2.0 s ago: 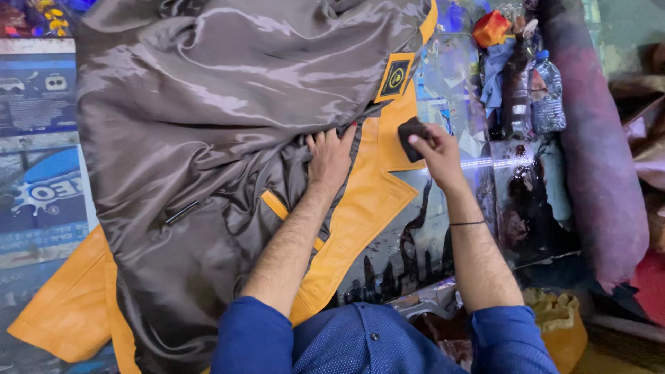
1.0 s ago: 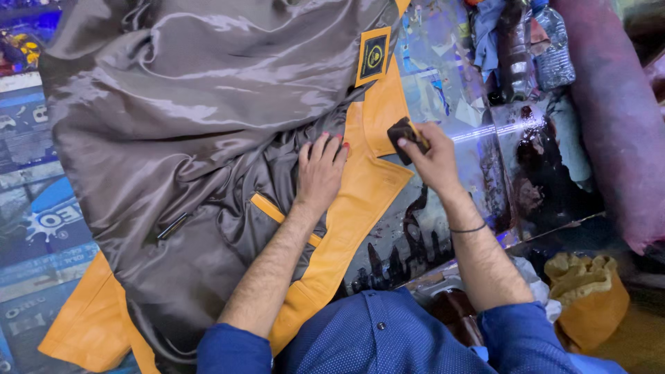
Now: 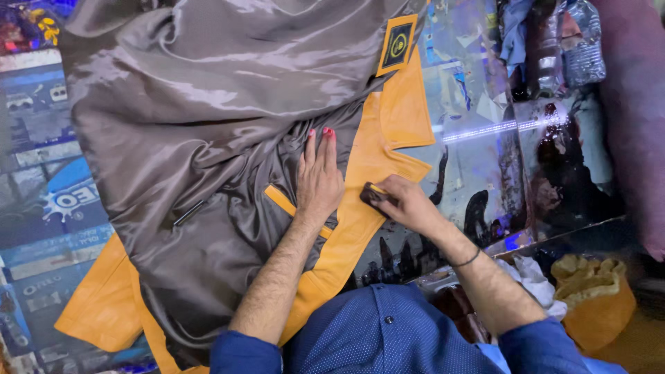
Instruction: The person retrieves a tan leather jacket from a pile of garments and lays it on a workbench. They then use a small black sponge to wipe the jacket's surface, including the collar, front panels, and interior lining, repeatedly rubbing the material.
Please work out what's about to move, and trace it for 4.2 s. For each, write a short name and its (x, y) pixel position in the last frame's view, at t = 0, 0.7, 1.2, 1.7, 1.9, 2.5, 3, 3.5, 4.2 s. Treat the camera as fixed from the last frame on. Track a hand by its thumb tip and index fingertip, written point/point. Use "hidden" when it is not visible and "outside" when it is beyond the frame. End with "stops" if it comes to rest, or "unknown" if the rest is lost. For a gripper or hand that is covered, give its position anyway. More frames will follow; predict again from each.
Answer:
tan leather jacket with grey lining: (239, 151) (232, 152) (231, 153) (234, 152) (237, 150) (267, 142) (321, 130) (324, 138) (328, 136)
small black sponge: (375, 196) (391, 179) (392, 179) (420, 175) (420, 177) (472, 187) (609, 171) (616, 166) (570, 200)
left hand: (332, 169)/(329, 134) (372, 206)/(376, 184) (358, 231)/(368, 207) (355, 230)/(368, 212) (356, 229)/(369, 212) (358, 229)/(366, 214) (359, 229)/(366, 213) (361, 228)/(367, 212) (364, 187)/(364, 171)
right hand: (382, 196)/(383, 180) (401, 182)/(404, 165) (399, 186)/(402, 170) (416, 187)/(420, 177) (420, 183)/(426, 173) (476, 195)/(481, 183) (600, 171)/(612, 166) (596, 169)/(607, 166) (570, 202)/(578, 195)

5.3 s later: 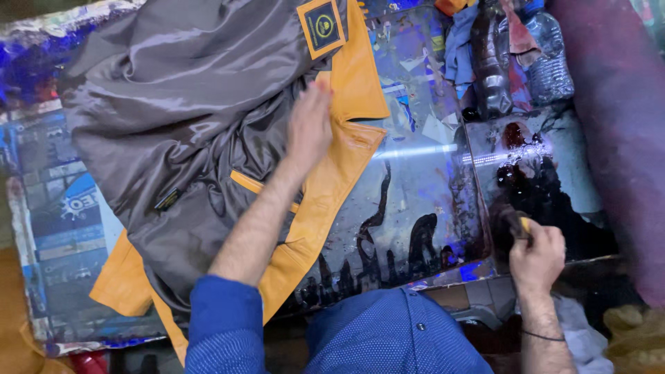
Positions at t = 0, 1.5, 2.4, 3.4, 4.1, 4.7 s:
tan leather jacket with grey lining: (218, 140) (205, 148) (205, 150) (199, 151) (196, 154) (197, 158)
small black sponge: (516, 224) (307, 161) (308, 137) (290, 209) (326, 210) (315, 202)
left hand: (326, 113)/(332, 95) (318, 208)/(275, 156) (315, 214)/(275, 159) (275, 187)/(268, 187) (273, 189)/(267, 184) (262, 222)/(238, 212)
right hand: (524, 231)/(530, 222) (313, 164)/(315, 152) (311, 153)/(310, 141) (306, 208)/(301, 195) (326, 228)/(324, 211) (322, 211)/(319, 195)

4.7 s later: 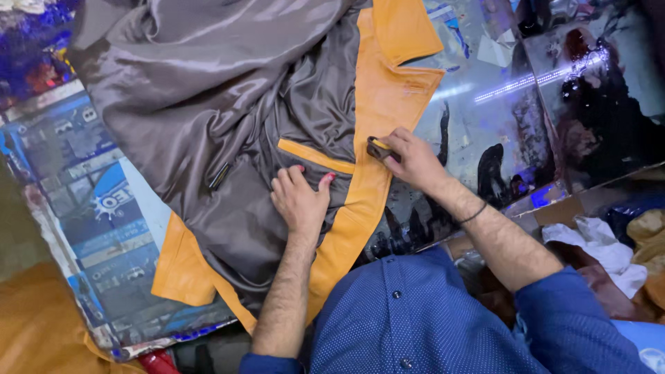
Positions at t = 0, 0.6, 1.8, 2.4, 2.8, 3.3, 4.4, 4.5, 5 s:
tan leather jacket with grey lining: (249, 119) (253, 125) (258, 131) (269, 143) (266, 141) (268, 143) (262, 133) (261, 132) (260, 117)
small black sponge: (380, 149) (408, 148) (392, 168) (356, 188) (351, 198) (352, 204) (429, 125) (397, 171) (426, 112)
left hand: (327, 179)/(302, 173) (319, 151)/(313, 154) (325, 165)/(311, 164) (335, 179)/(326, 180) (335, 177)/(326, 180) (333, 177)/(326, 180) (335, 180)/(325, 184) (334, 180)/(325, 183) (352, 160)/(336, 149)
right hand: (389, 156)/(384, 140) (410, 145)/(403, 137) (394, 175)/(394, 162) (368, 191)/(362, 176) (362, 194)/(358, 180) (368, 207)/(358, 194) (422, 151)/(419, 134) (410, 185)/(402, 166) (445, 109)/(439, 92)

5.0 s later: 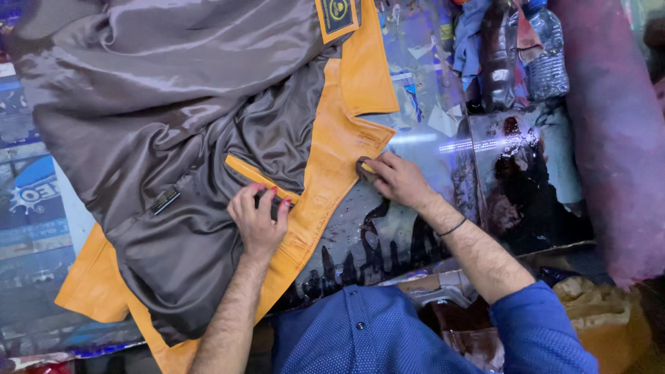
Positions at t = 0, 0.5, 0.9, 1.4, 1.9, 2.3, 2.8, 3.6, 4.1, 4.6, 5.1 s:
tan leather jacket with grey lining: (197, 145) (239, 127) (281, 118) (274, 111) (235, 120) (223, 120) (223, 115) (224, 120) (221, 138) (208, 145) (201, 170)
small black sponge: (366, 167) (480, 175) (546, 189) (513, 232) (511, 231) (388, 202) (311, 195) (310, 232) (292, 245) (326, 196) (301, 217)
left hand: (286, 201)/(273, 188) (306, 156)/(293, 135) (324, 66)/(296, 40) (314, 64)/(299, 31) (310, 190)/(309, 166) (294, 176)/(278, 164) (283, 174)/(277, 173) (285, 199)/(274, 190) (266, 218)/(260, 215) (222, 279)/(225, 259) (218, 311)/(222, 297)
right hand: (383, 168)/(379, 152) (478, 185)/(487, 174) (531, 200)/(539, 193) (521, 232)/(519, 222) (520, 230)/(527, 225) (394, 212)/(394, 198) (323, 181)/(313, 169) (323, 217)/(318, 206) (307, 221)/(297, 208) (320, 200)/(322, 192) (310, 215)/(305, 202)

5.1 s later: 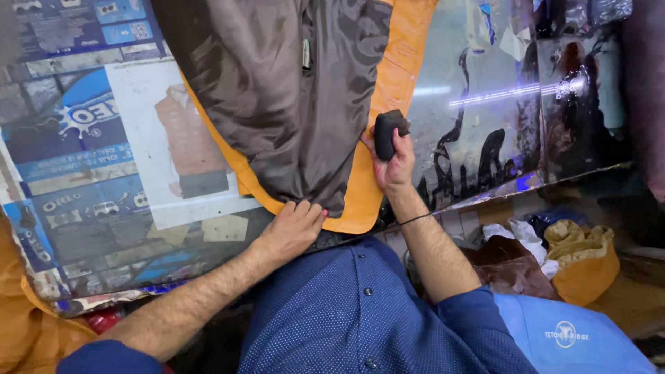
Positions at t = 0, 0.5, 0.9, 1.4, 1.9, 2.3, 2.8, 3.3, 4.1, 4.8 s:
tan leather jacket with grey lining: (296, 78) (291, 86) (293, 94) (289, 94) (285, 80) (283, 79) (288, 83) (315, 72) (333, 59) outside
small black sponge: (390, 133) (369, 213) (364, 182) (371, 211) (352, 172) (382, 186) (363, 222) (397, 112) (428, 82) (430, 129)
left hand: (319, 225)/(320, 212) (341, 209)/(338, 183) (327, 199)/(325, 176) (332, 207)/(331, 188) (325, 211)/(324, 186) (324, 212)/(325, 188) (327, 213)/(329, 190) (349, 185)/(342, 155) (343, 182)/(337, 159) (315, 197)/(276, 203)
right hand: (402, 129)/(393, 117) (379, 213)/(380, 199) (366, 202)/(364, 188) (375, 224)/(374, 209) (361, 176)/(358, 161) (383, 200)/(383, 184) (377, 227)/(362, 213) (395, 126)/(393, 112) (439, 87)/(426, 72) (437, 124)/(428, 117)

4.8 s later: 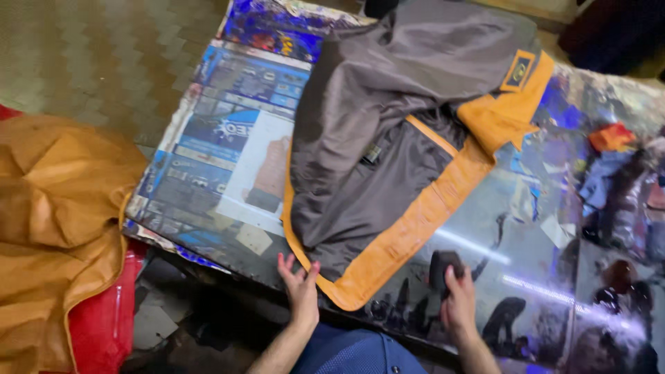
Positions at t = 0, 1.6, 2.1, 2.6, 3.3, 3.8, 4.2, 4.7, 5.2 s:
tan leather jacket with grey lining: (400, 130) (435, 155) (433, 144) (336, 73) (330, 157) (334, 164) (359, 170) (357, 173) (351, 179)
small black sponge: (445, 269) hidden (479, 287) (563, 217) (598, 253) (578, 297) (545, 295) (490, 277) (474, 270)
left hand: (317, 264)/(287, 252) (349, 96)/(369, 101) (366, 12)/(378, 24) (96, 11)/outside (343, 232)/(348, 214) (217, 214)/(209, 200) (405, 300)/(426, 297) (456, 261)/(472, 252) (443, 249)/(461, 243)

